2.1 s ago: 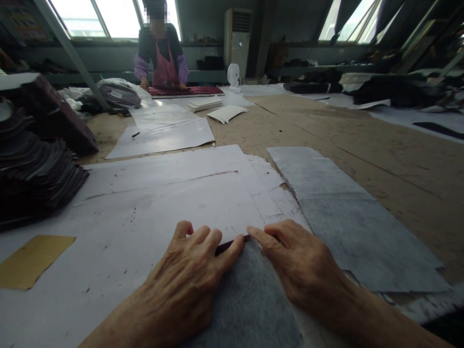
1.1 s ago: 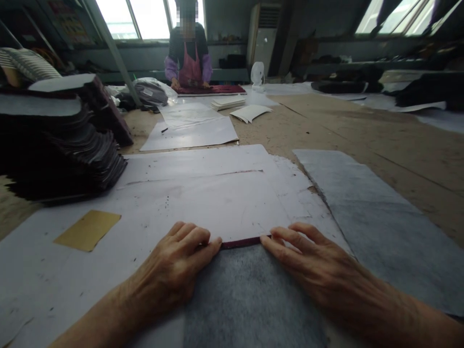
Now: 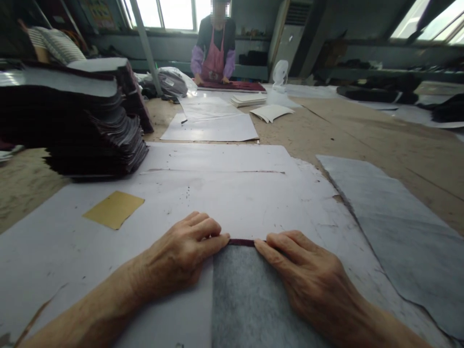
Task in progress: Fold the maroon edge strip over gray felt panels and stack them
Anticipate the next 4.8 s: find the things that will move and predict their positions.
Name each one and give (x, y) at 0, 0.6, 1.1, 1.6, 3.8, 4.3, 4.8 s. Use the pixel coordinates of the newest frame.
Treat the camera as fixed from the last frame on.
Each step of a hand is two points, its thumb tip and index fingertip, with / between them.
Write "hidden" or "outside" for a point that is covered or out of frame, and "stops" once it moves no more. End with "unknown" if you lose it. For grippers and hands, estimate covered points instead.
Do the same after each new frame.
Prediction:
gray felt panel with maroon edge: (261, 304) (258, 306) (263, 307) (257, 300) hidden outside (229, 213)
left hand: (210, 242)/(234, 241) (218, 252)/(231, 251) (218, 299)/(237, 278) (219, 300)/(231, 277) unknown
right hand: (282, 255)/(256, 246) (275, 257)/(235, 239) (275, 258)/(229, 239) (275, 254)/(221, 236) outside outside (255, 185)/(259, 189)

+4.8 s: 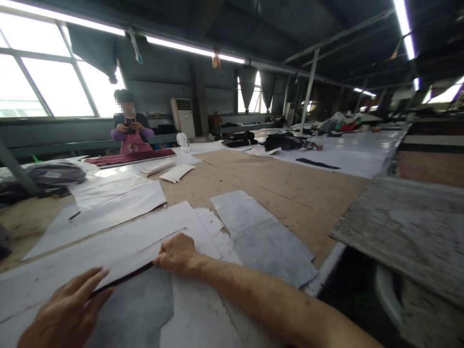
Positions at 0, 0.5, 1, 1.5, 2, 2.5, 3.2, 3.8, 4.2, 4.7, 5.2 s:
gray felt panel with maroon edge: (130, 309) (125, 299) (151, 274) stops
gray felt panel with maroon edge: (272, 253) (272, 253) (272, 252) (275, 249) (266, 249) (254, 249) outside outside outside outside outside
left hand: (110, 288)/(113, 273) (158, 285)/(155, 260) (179, 254)/(166, 235) (257, 264)/(256, 259) (255, 263)/(253, 246) (205, 245)/(219, 259) (146, 341)/(165, 315) (136, 347)/(163, 334) outside/(162, 338) outside/(164, 338) (173, 328)/(184, 329)
right hand: (153, 258)/(162, 257) (239, 259)/(236, 257) (279, 266)/(282, 277) (283, 247)/(290, 261) unknown

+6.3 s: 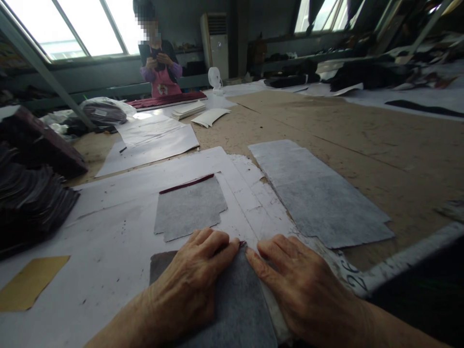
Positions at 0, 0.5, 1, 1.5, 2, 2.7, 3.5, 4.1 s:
gray felt panel with maroon edge: (218, 309) (219, 307) (218, 313) (204, 315) (198, 316) (185, 309) (176, 299) (173, 302)
left hand: (214, 273)/(246, 248) (219, 278)/(250, 247) (215, 274)/(240, 223) (195, 257)/(217, 233) (164, 258)/(187, 255) (147, 265)/(170, 258) (131, 279)/(145, 281) (138, 311)/(159, 289)
right hand: (272, 270)/(247, 258) (272, 271)/(248, 260) (270, 250)/(248, 242) (252, 260)/(232, 254) (259, 231)/(237, 232) (195, 265)/(187, 260) (182, 265)/(166, 263) (178, 267)/(149, 259)

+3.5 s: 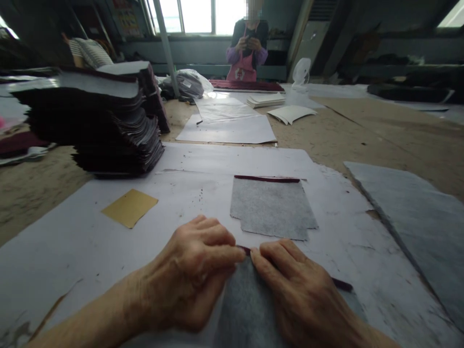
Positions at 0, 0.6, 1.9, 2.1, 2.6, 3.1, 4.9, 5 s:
gray felt panel with maroon edge: (276, 314) (272, 314) (262, 311) (274, 299) (276, 239) (264, 209) (256, 220) (256, 220)
left hand: (228, 262)/(240, 271) (226, 296)/(243, 284) (251, 280)/(255, 281) (247, 275)/(243, 280) (253, 190)/(250, 198) (242, 175)/(247, 178) (228, 178)/(232, 180) unknown
right hand: (272, 273)/(248, 258) (265, 271)/(238, 246) (301, 287)/(296, 296) (333, 278)/(331, 294) (314, 194)/(306, 197) (293, 177)/(292, 180) outside outside

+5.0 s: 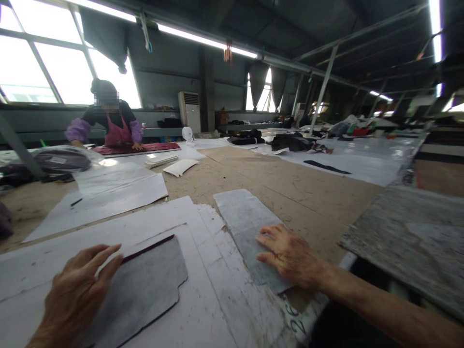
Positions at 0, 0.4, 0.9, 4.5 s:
gray felt panel with maroon edge: (270, 256) (276, 256) (277, 255) outside
right hand: (261, 255)/(255, 241) (260, 250)/(263, 254) (262, 240)/(259, 247) (161, 293)/(154, 297)

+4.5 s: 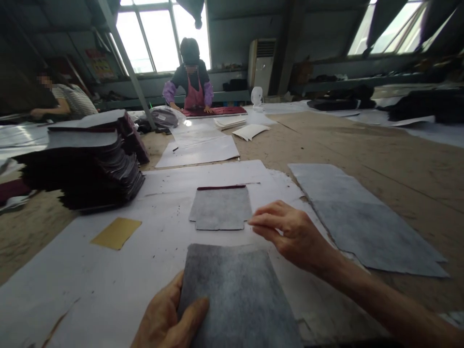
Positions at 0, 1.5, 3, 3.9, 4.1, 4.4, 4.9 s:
gray felt panel with maroon edge: (236, 302) (233, 302) (237, 291) (222, 298) (220, 296) (213, 290) (205, 280)
left hand: (211, 295)/(210, 274) (222, 255)/(238, 251) (221, 256)/(239, 250) (195, 253)/(213, 251) (199, 256)/(216, 251) (187, 255)/(203, 253) (174, 266)/(192, 257)
right hand: (253, 227)/(246, 228) (255, 255)/(245, 255) (278, 247)/(272, 254) (239, 257)/(223, 249) (238, 258)/(222, 251) (218, 259)/(208, 261) (227, 262)/(194, 252)

